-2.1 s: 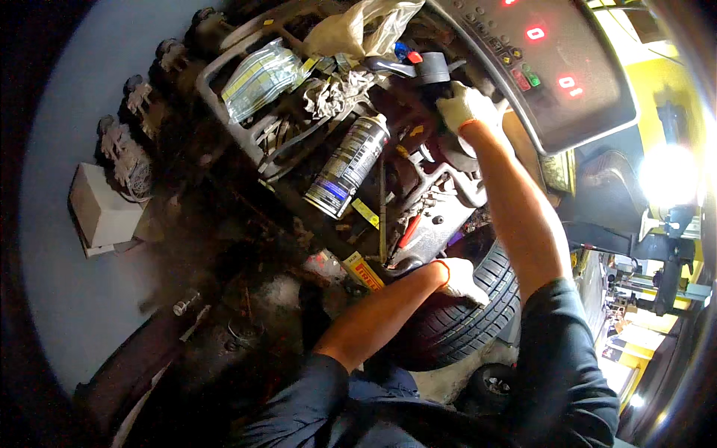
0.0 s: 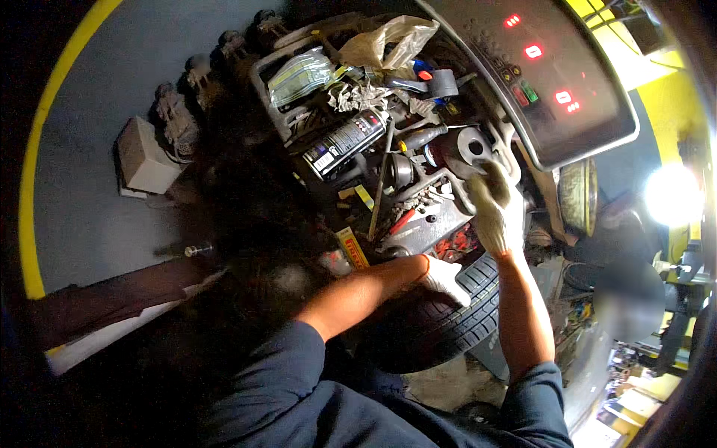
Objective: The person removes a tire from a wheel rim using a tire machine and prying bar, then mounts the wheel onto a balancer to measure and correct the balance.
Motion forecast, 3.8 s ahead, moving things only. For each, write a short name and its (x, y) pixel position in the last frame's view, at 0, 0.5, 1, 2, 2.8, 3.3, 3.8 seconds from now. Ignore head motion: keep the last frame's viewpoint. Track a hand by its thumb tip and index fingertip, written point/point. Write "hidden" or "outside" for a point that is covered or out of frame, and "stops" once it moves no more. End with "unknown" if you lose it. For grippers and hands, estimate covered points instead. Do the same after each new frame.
black tire on alloy wheel: (431, 316) (437, 311) (443, 311) (452, 301) (455, 302) (447, 293) (452, 294)
black wing nut with red tabs: (440, 84) (434, 92) (527, 357) (444, 335) (456, 324) (441, 342) (422, 321)
left hand: (465, 308)/(458, 276) (464, 314)/(456, 287) (457, 275)/(444, 270) (454, 270)/(446, 273) (458, 278)/(442, 275) (450, 273)/(438, 256) (457, 281)/(446, 263)
right hand: (481, 177)/(482, 161) (439, 79)/(440, 90) (509, 380)/(515, 375) (423, 343)/(424, 342) (466, 315)/(468, 309) (439, 345)/(428, 339) (424, 320)/(411, 315)

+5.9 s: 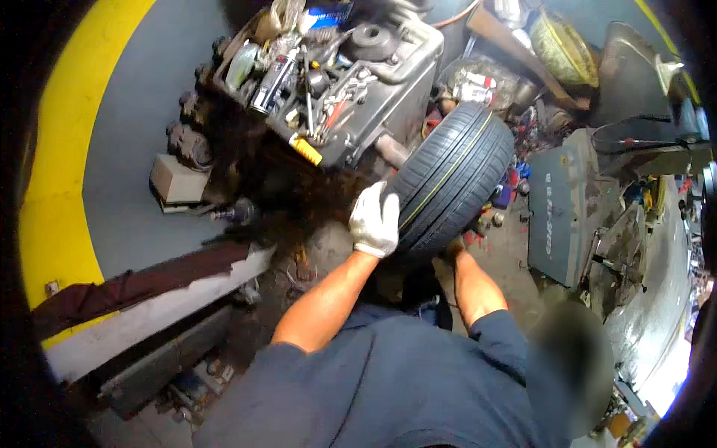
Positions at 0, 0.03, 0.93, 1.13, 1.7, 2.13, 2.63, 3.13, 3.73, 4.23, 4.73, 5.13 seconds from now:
black tire on alloy wheel: (448, 185) (448, 182) (414, 189) (410, 190) (405, 201) (403, 207) (425, 197) (431, 193) (423, 199) (433, 202) (433, 203) (423, 188)
large rim width caliper: hidden hidden hidden hidden hidden hidden hidden hidden hidden hidden (260, 168) (199, 150)
sliding distance gauge arm: (358, 150) (358, 150) (389, 165) (398, 172) (409, 174) (407, 169) (403, 162) hidden hidden hidden hidden (373, 155)
left hand: (394, 194)/(381, 179) (398, 191)/(385, 177) (382, 175)/(390, 172) (395, 184)/(402, 180) (398, 184)/(410, 179) (396, 178)/(408, 175) (386, 177)/(398, 173) (256, 127)/(258, 125) (300, 185)/(296, 187) (284, 172)/(275, 168) (268, 163)/(266, 160) (207, 173)/(202, 163)
right hand: (434, 228)/(431, 230) (437, 230)/(434, 232) (497, 203)/(494, 200) (495, 203)/(489, 200) (488, 197)/(485, 190) (483, 192)/(479, 182) (499, 198)/(501, 204) (495, 206)/(506, 216) (507, 201)/(515, 200) (507, 198)/(526, 202) (498, 206)/(518, 208) (490, 187)/(506, 199)

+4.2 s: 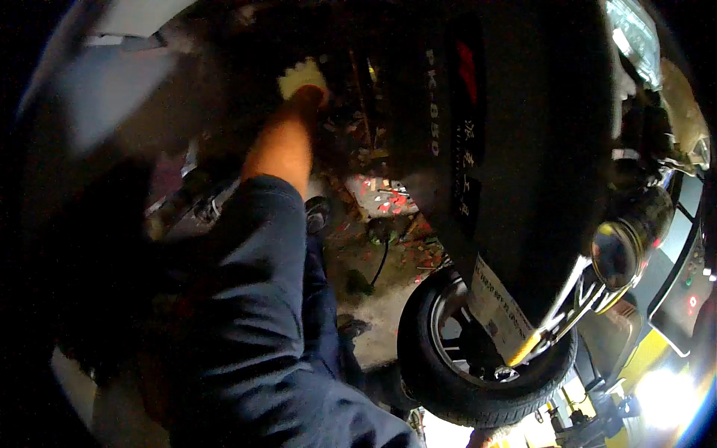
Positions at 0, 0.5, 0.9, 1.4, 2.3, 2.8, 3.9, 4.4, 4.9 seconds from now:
black tire on alloy wheel: (487, 353) (486, 353) (508, 372) (509, 380) stops
large rim width caliper: hidden (300, 64) outside outside outside outside (390, 393) (415, 440) outside
left hand: (321, 86)/(310, 67) (324, 69)/(324, 59) (311, 370)/(236, 141) outside (498, 399)/(522, 374) (498, 415)/(522, 384) (523, 383)/(550, 341) (510, 410)/(541, 371) (572, 382)/(584, 308)
right hand: (526, 399)/(526, 396) (514, 388)/(517, 387) (529, 394)/(522, 390) outside (455, 441)/(459, 431) (454, 436)/(455, 425) (473, 426)/(483, 407) (475, 434)/(486, 419) outside

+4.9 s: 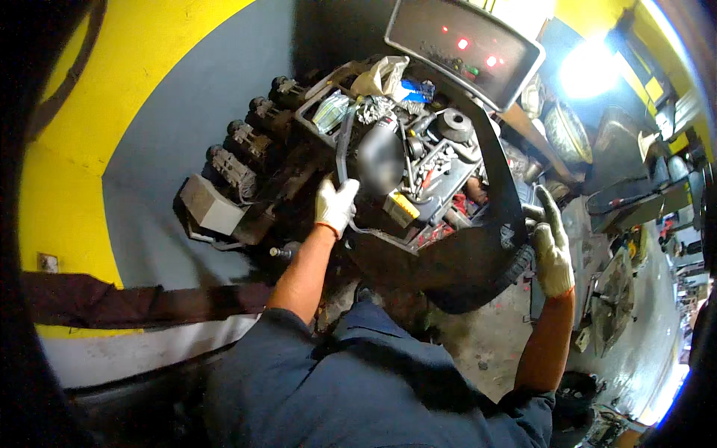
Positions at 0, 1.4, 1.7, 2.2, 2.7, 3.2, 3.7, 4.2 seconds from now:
black tire on alloy wheel: (487, 274) (494, 235) stops
large rim width caliper: (437, 267) (340, 72) stops
left hand: (357, 180)/(344, 173) (460, 74)/(439, 71) stops
right hand: (543, 227)/(538, 195) (490, 250)/(512, 237) stops

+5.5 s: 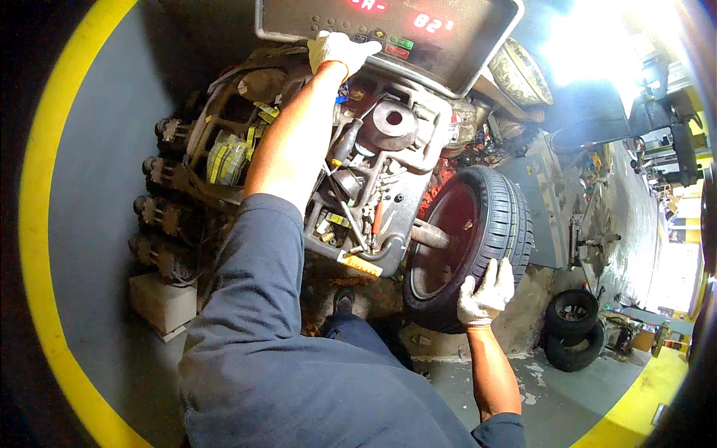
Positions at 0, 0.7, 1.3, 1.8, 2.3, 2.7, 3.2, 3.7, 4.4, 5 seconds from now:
left hand: (377, 47)/(340, 42) (377, 47)/(340, 43) (377, 45)/(341, 45) (369, 38)/(342, 46) (379, 47)/(341, 47) (386, 40)/(343, 43) (382, 34)/(340, 41) (370, 37)/(341, 45) (380, 46)/(343, 44) (411, 51)/(379, 50)
right hand: (472, 279)/(495, 261) (472, 279)/(495, 262) (473, 279)/(495, 261) (471, 281)/(495, 263) (472, 280)/(495, 262) (471, 280)/(495, 263) (472, 281)/(495, 263) (471, 281)/(495, 264) (471, 280)/(494, 263) (512, 159)/(521, 157)

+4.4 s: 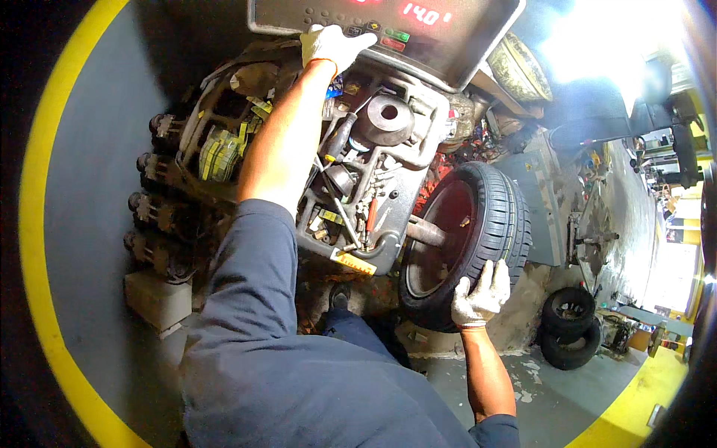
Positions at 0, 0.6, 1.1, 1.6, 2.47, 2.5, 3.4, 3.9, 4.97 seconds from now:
left hand: (375, 39)/(336, 37) (407, 44)/(374, 43) (373, 23)/(350, 30) (387, 301)/(380, 290) (322, 314)/(312, 317) (326, 304)/(316, 306) (386, 177)/(376, 174) (420, 341)/(419, 337) (454, 329)/(435, 312)
right hand: (467, 279)/(491, 263) (511, 156)/(520, 154) (487, 370)/(499, 366) (434, 389)/(434, 387) (457, 369)/(456, 370) (458, 369)/(456, 371) (445, 403)/(443, 402) (484, 354)/(485, 350) (493, 327)/(495, 322)

